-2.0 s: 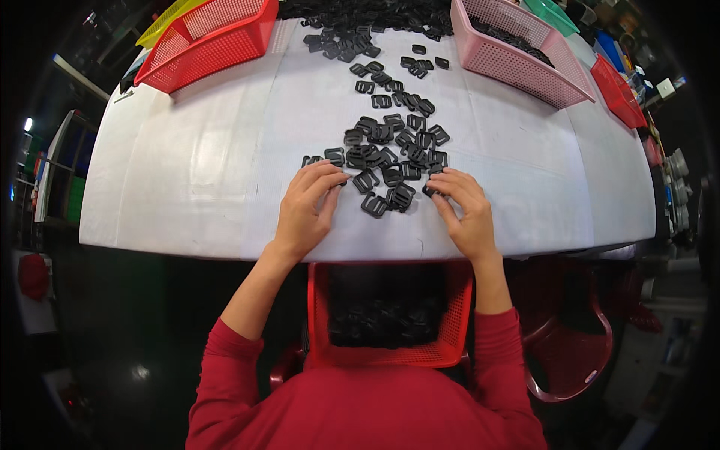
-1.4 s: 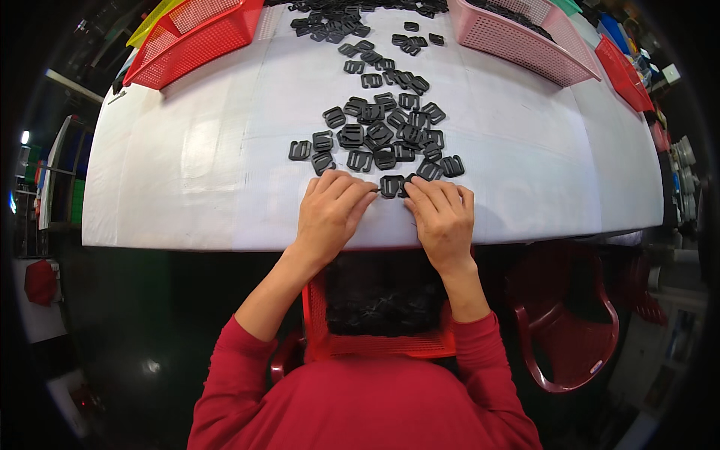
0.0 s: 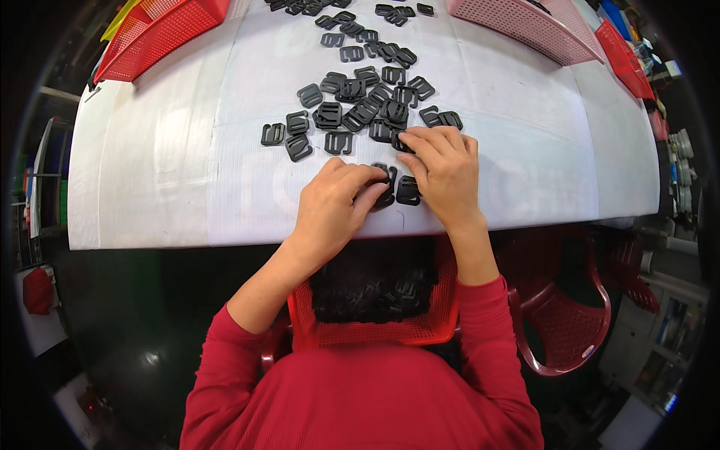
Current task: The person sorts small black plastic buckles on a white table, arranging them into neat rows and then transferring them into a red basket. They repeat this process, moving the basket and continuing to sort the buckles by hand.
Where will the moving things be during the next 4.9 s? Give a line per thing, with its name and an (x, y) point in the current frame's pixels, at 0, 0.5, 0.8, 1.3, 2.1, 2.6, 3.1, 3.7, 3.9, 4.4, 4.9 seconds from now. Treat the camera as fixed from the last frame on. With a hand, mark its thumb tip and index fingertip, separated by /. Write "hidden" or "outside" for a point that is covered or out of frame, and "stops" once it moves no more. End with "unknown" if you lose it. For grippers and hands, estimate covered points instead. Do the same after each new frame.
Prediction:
black plastic buckle: (384, 192) (384, 192) (384, 192) (384, 192) (384, 192) (388, 214) (388, 213) hidden hidden hidden hidden
left hand: (377, 188)/(380, 169) (400, 144)/(407, 124) (441, 132)/(443, 118) (371, 95)/(380, 80) (347, 157)/(354, 132) (372, 235)/(388, 194) (391, 238)/(387, 175) (339, 176)/(347, 144) (349, 155)/(350, 134) (337, 137)/(339, 113) (343, 142)/(345, 123)
right hand: (406, 150)/(409, 138) (444, 157)/(449, 136) (461, 147)/(465, 126) (402, 134)/(397, 111) (435, 120)/(437, 101) (423, 204)/(424, 178) (405, 161)/(404, 126) (393, 155)/(379, 139) (385, 119)/(369, 109) (368, 136)/(363, 116) (376, 120)/(373, 100)

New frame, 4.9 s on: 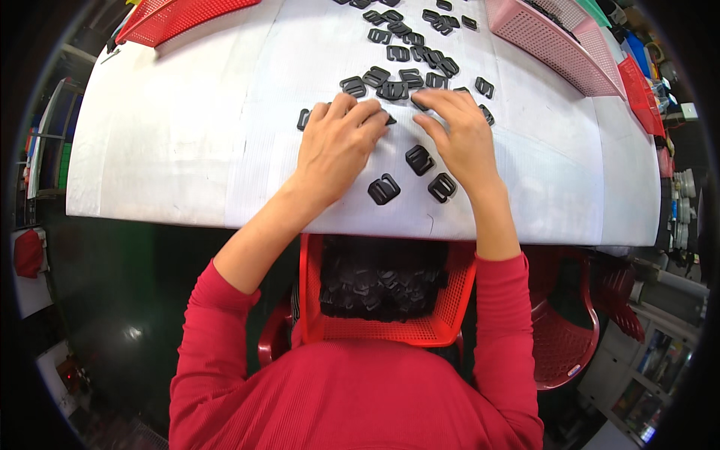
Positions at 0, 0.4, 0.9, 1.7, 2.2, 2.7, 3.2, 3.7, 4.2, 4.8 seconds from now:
left hand: (379, 138)/(384, 121) (369, 130)/(372, 109) (357, 145)/(358, 126) (317, 138)/(319, 113) (330, 128)/(330, 108) (347, 91)/(349, 69) (416, 87)/(415, 81) (440, 91)/(438, 81) (429, 80)/(444, 64) (319, 135)/(315, 84)
right hand: (414, 122)/(414, 102) (405, 122)/(403, 113) (405, 104)/(399, 94) (406, 103)/(395, 95) (375, 125)/(372, 116) (425, 118)/(423, 102) (457, 128)/(458, 121) (463, 122)/(465, 116) (482, 92)/(483, 82) (446, 162)/(460, 125)

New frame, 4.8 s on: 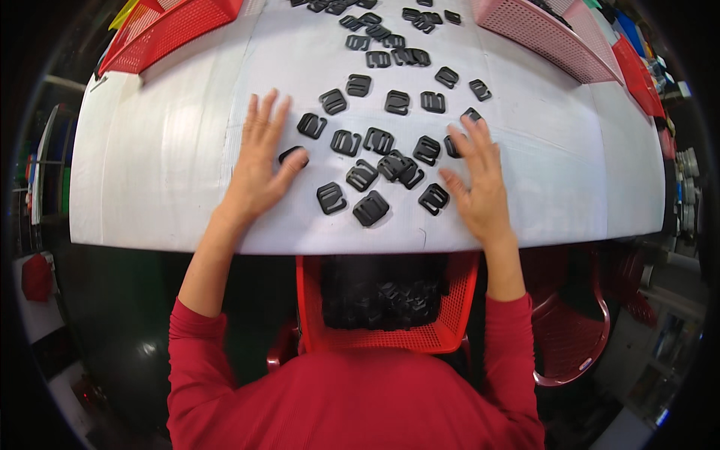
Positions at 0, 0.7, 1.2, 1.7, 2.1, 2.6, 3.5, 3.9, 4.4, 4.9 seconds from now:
left hand: (306, 151)/(297, 99) (359, 170)/(351, 117) (373, 300)/(389, 260) (389, 87)/(389, 57) (376, 64)/(378, 43) (384, 78)/(387, 51) (315, 162)/(321, 121) outside (350, 15)/(352, 11) (352, 166)/(363, 144)
right hand: (440, 170)/(453, 129) (384, 185)/(395, 132) (393, 297)/(393, 256) (414, 81)/(418, 53) (406, 60)/(406, 40) (445, 76)/(450, 56) (432, 212)/(427, 183) (414, 6)/outside (360, 9)/(359, 8) (427, 149)/(426, 131)

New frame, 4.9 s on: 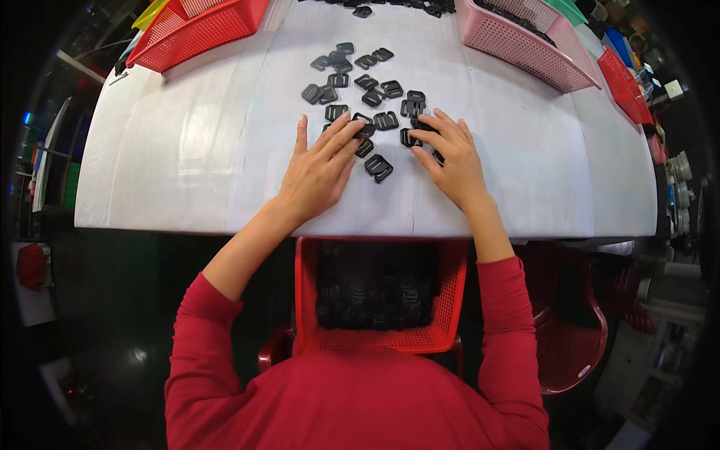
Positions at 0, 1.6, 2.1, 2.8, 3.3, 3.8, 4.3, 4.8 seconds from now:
black plastic buckle: hidden (362, 120) (367, 146) stops
left hand: (348, 164)/(358, 145) (326, 143)/(326, 124) (339, 131)/(344, 113) (283, 120)/(289, 100) (319, 85)/(326, 53) (293, 74)/(298, 64) (296, 71)/(301, 63) (320, 84)/(330, 72)
right hand: (414, 150)/(413, 135) (363, 136)/(363, 123) (366, 108)/(363, 103) (329, 108)/(325, 94) (346, 103)/(340, 85) (349, 67)/(348, 60) (341, 58)/(340, 52) (404, 66)/(401, 58)

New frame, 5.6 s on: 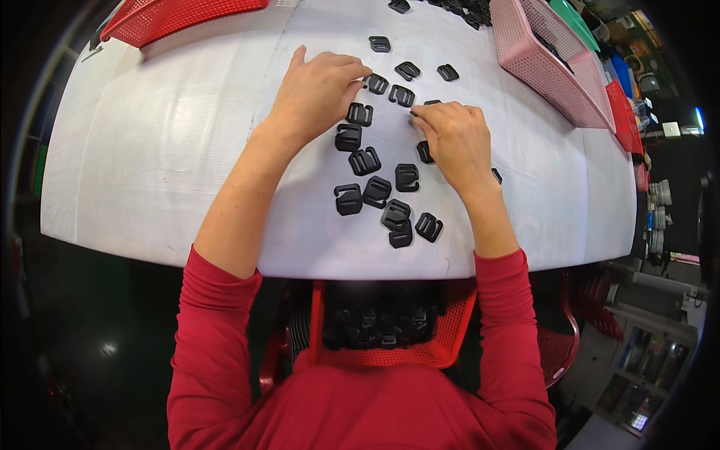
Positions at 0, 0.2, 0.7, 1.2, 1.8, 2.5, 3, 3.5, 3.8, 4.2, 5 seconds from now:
black plastic buckle: (429, 226) (429, 226) (429, 226) (429, 226) (429, 226) (429, 226) (429, 226) (429, 226) (429, 226) (429, 226) (413, 255)
left hand: (354, 84)/(363, 72) (311, 62)/(320, 48) (415, 138)/(429, 128) (427, 134)/(442, 120) (436, 118)/(440, 104) (447, 104)/(458, 88) (451, 104)/(457, 91) (445, 180)/(450, 162) (348, 99)/(355, 89) (291, 104)/(282, 78) (342, 222)/(358, 194)
right hand: (415, 123)/(416, 108) (419, 114)/(418, 102) (469, 166)/(472, 149) (489, 140)/(491, 128) (489, 122)/(491, 115) (487, 150)/(483, 139) (490, 190)/(493, 176) (465, 198)/(472, 184) (494, 190)/(505, 176) (493, 185)/(501, 163) (429, 271)/(423, 246)

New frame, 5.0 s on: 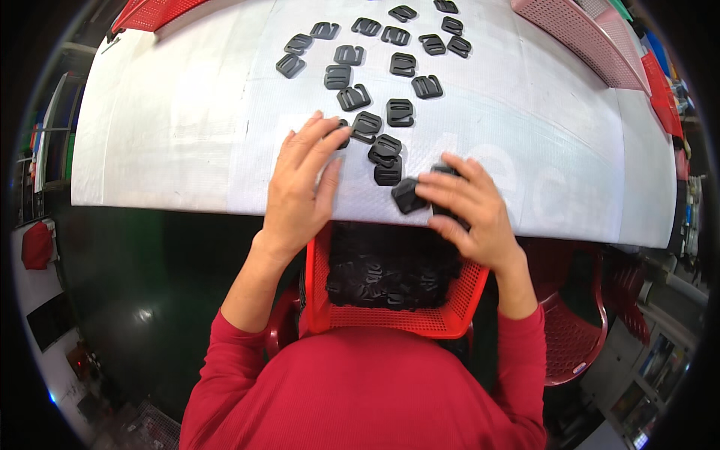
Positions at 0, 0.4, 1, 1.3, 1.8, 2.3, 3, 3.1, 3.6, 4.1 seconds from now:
red perforated plastic basket: (396, 281) (396, 281) (396, 281) (396, 281) (396, 281) (396, 281) (396, 281) (396, 281) (398, 275) (398, 246)
black plastic buckle: (388, 171) (393, 174) (408, 185) (408, 185) (408, 185) (408, 185) (408, 185) hidden hidden hidden
black plastic buckle: (385, 150) (382, 156) (354, 173) (354, 173) (354, 173) (354, 173) hidden hidden hidden hidden
black plastic buckle: (353, 97) (353, 97) (353, 97) (371, 107) (370, 115) (370, 115) hidden hidden hidden hidden
left hand: (336, 160)/(350, 130) (371, 186)/(400, 160) (336, 145)/(336, 98) (364, 142)/(358, 92) (360, 42)/(355, 11) (375, 12)/(406, 26) (390, 155)/(390, 109) (397, 191)/(398, 142) (325, 247)/(341, 228) (318, 246)/(331, 228)
right hand: (433, 220)/(427, 190) (423, 225)/(421, 210) (419, 160)/(421, 122) (407, 104)/(409, 70) (409, 24)/(407, 6) (454, 9)/(428, 8) (411, 148)/(398, 116) (418, 181)/(405, 149) (482, 270)/(480, 256) (487, 266)/(459, 252)

